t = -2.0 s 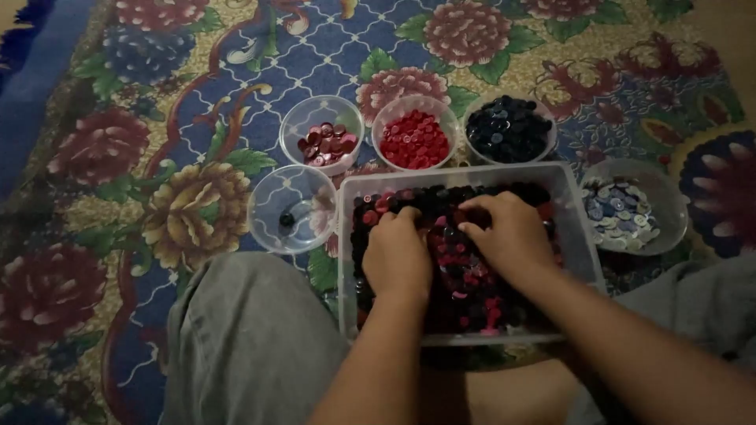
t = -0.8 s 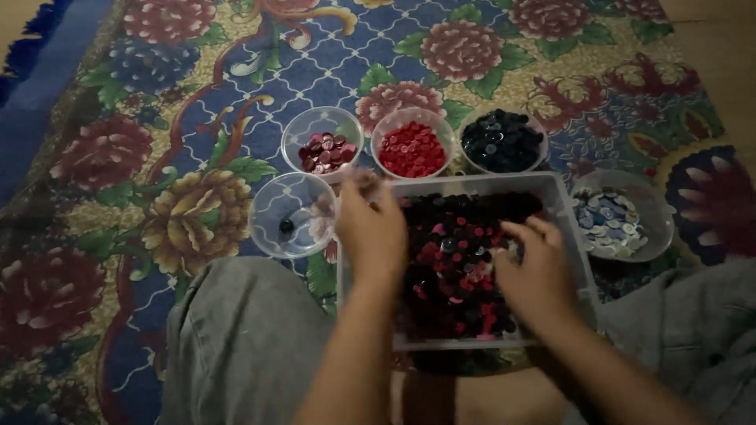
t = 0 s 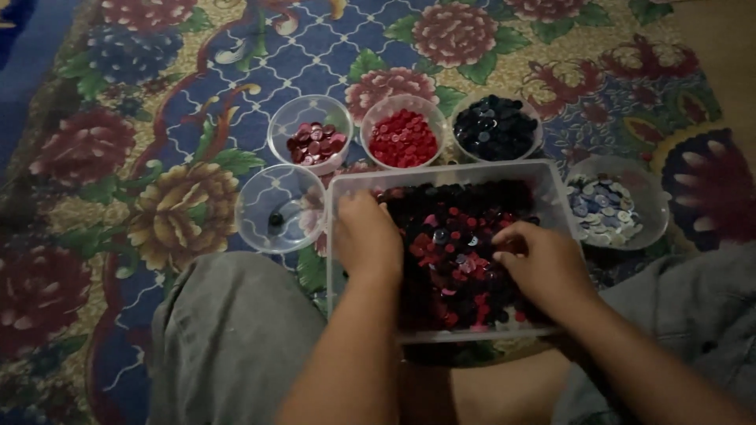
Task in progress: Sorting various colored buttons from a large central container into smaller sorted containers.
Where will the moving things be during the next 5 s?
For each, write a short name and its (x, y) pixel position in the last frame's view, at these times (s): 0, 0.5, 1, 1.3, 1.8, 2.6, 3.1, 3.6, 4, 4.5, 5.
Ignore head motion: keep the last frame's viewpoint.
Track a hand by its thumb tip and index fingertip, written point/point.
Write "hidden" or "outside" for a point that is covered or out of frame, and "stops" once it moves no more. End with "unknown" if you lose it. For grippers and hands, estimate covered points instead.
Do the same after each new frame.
left hand: (383, 212)/(373, 209) (374, 220)/(378, 221) (321, 160)/(304, 152) (376, 227)/(364, 211) (423, 249)/(392, 213) (392, 201)/(386, 192) (407, 221)/(401, 219) (420, 221)/(406, 210) (411, 234)/(407, 231) (412, 246)/(400, 250) (461, 273)/(456, 262)
right hand: (505, 260)/(501, 242) (490, 248)/(490, 223) (455, 237)/(462, 221) (370, 119)/(398, 105) (482, 272)/(466, 246) (426, 200)/(423, 186) (443, 214)/(448, 207) (485, 244)/(471, 226) (436, 217)/(436, 204) (450, 241)/(457, 230) (472, 272)/(465, 257)

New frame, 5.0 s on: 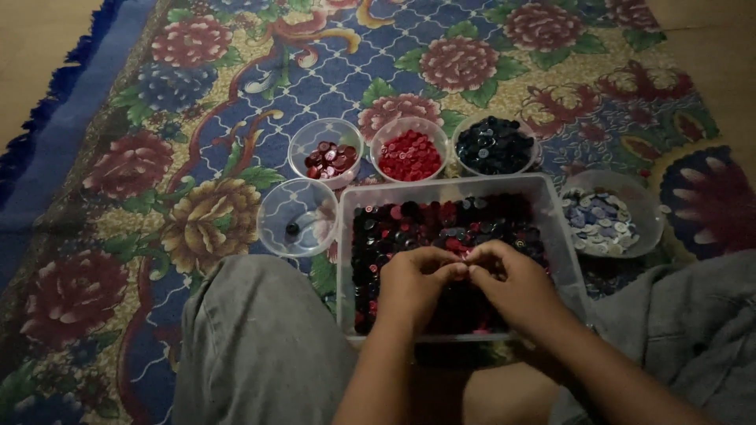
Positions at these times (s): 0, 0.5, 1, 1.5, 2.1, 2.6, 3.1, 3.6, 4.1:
magenta button: hidden hidden hidden hidden hidden (420, 252) (442, 242) (456, 250) (472, 260)
left hand: (462, 274)/(458, 264) (413, 219)/(409, 222) (400, 203)/(388, 190) (429, 243)/(434, 236) (403, 225)/(399, 222) (420, 261)/(413, 259) (442, 253)/(436, 245) (461, 261)/(452, 240) (480, 271)/(473, 261)
right hand: (473, 275)/(468, 262) (485, 273)/(470, 261) (488, 277)/(475, 260) (498, 274)/(478, 256) (464, 248)/(448, 234) (446, 251)/(444, 233) (469, 254)/(472, 242) (501, 244)/(502, 233) (477, 263)/(477, 250)

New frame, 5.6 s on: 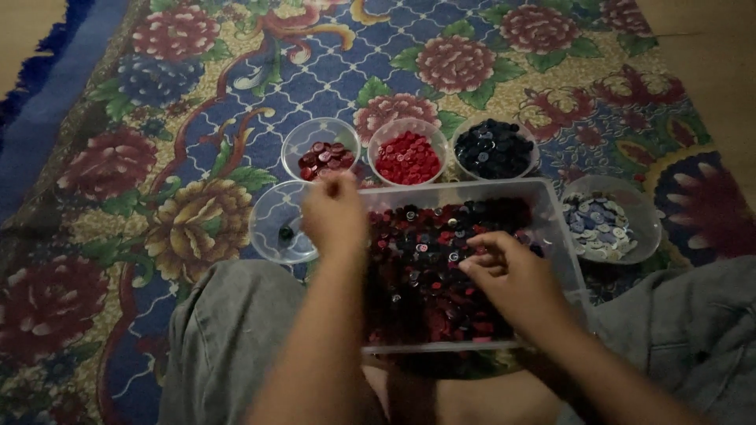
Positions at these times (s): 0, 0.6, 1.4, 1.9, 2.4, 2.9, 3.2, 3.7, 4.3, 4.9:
light pink button: hidden hidden (439, 267) (402, 244) hidden hidden hidden hidden hidden hidden
left hand: (347, 175)/(349, 182) (437, 255)/(437, 256) (438, 275)/(433, 260) (404, 240)/(397, 243) (357, 173)/(360, 172) (341, 205)/(345, 197) (380, 243)/(378, 236) (434, 237)/(427, 227) (389, 201)/(382, 202) (371, 230)/(378, 235)
right hand: (467, 269)/(467, 246) (478, 267)/(453, 256) (493, 331)/(489, 319) (488, 301)/(488, 296) (467, 283)/(461, 271) (384, 156)/(385, 139) (428, 240)/(422, 224) (474, 219)/(479, 200) (477, 249)/(477, 239) (405, 166)/(414, 148)

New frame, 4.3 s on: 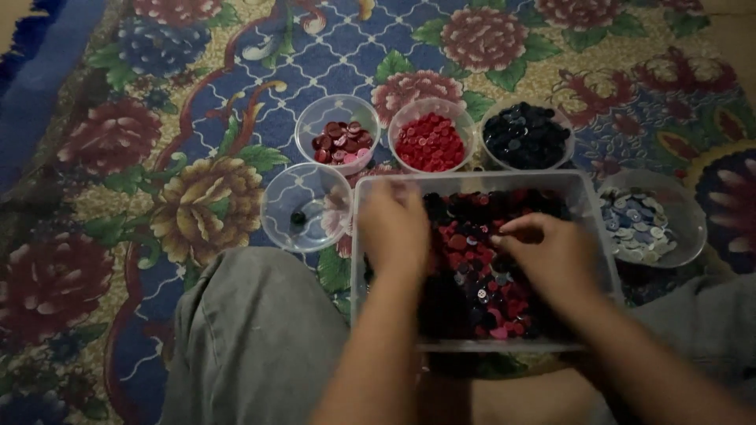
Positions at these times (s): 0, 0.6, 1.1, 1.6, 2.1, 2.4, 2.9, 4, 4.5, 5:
dark pink button: hidden hidden hidden hidden hidden hidden hidden (427, 232) (473, 254) (432, 212)
left hand: (410, 192)/(402, 192) (389, 224)/(396, 229) (432, 265)/(431, 247) (413, 266)/(418, 251) (357, 168)/(364, 178) (388, 203)/(390, 203) (422, 253)/(421, 242) (423, 235)/(424, 231) (463, 260)/(464, 255) (435, 210)/(425, 207)
right hand: (503, 246)/(503, 235) (433, 156)/(442, 135) (478, 258)/(471, 242) (461, 224)/(462, 214) (473, 219)/(478, 198) (543, 262)/(538, 234) (513, 273)/(504, 254) (455, 285)/(454, 273) (486, 258)/(484, 240) (502, 277)/(501, 258)

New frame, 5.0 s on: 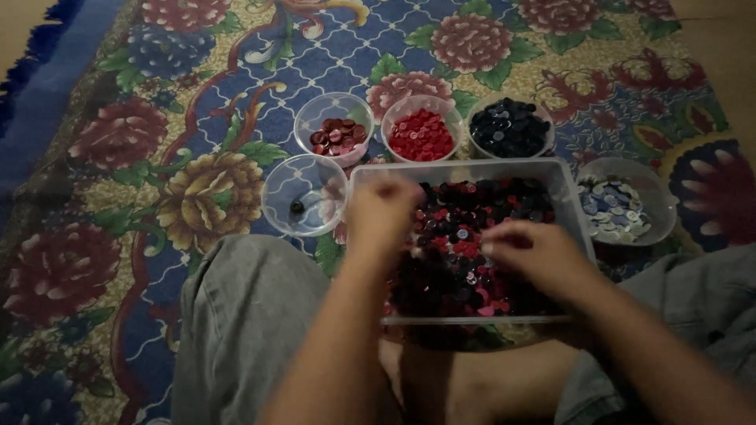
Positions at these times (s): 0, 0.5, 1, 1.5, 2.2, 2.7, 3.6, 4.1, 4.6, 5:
left hand: (420, 191)/(413, 191) (406, 216)/(399, 204) (423, 289)/(426, 280) (442, 272)/(424, 270) (482, 249)/(476, 240) (364, 132)/(351, 137) (367, 135)/(350, 131) (462, 234)/(459, 225) (363, 136)/(354, 135) (395, 210)/(392, 193)
right hand: (484, 255)/(483, 240) (487, 324)/(480, 304) (482, 321)/(481, 323) (476, 313)/(487, 312) (489, 248)/(488, 232) (454, 319)/(454, 303) (505, 248)/(507, 228) (480, 237)/(479, 228) (490, 226)/(511, 194) (459, 277)/(435, 265)

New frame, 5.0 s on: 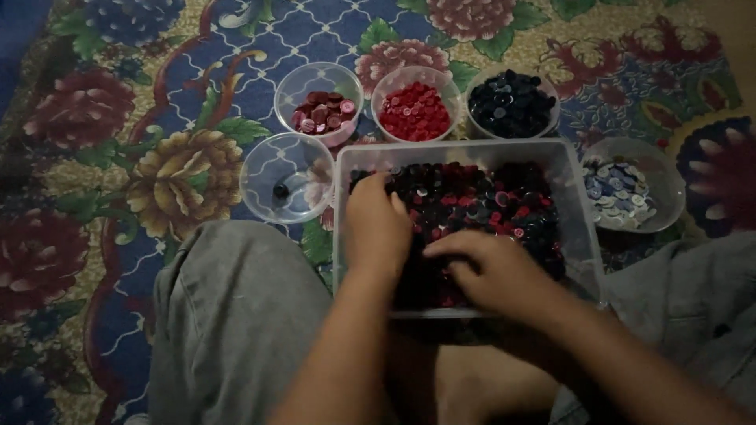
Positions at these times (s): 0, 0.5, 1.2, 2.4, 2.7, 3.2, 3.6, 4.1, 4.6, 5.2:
left hand: (390, 196)/(386, 177) (387, 192)/(377, 179) (421, 180)/(401, 176) (366, 123)/(360, 114) (416, 202)/(395, 179) (421, 230)/(398, 219) (423, 202)/(415, 193) (363, 122)/(353, 119) (368, 188)/(346, 161) (427, 195)/(416, 179)
right hand: (458, 270)/(432, 256) (497, 204)/(501, 195) (505, 222)/(508, 210) (473, 213)/(476, 187) (453, 253)/(431, 242) (510, 246)/(507, 230) (484, 219)/(485, 208) (467, 213)/(472, 207) (422, 151)/(425, 139) (467, 194)/(471, 184)

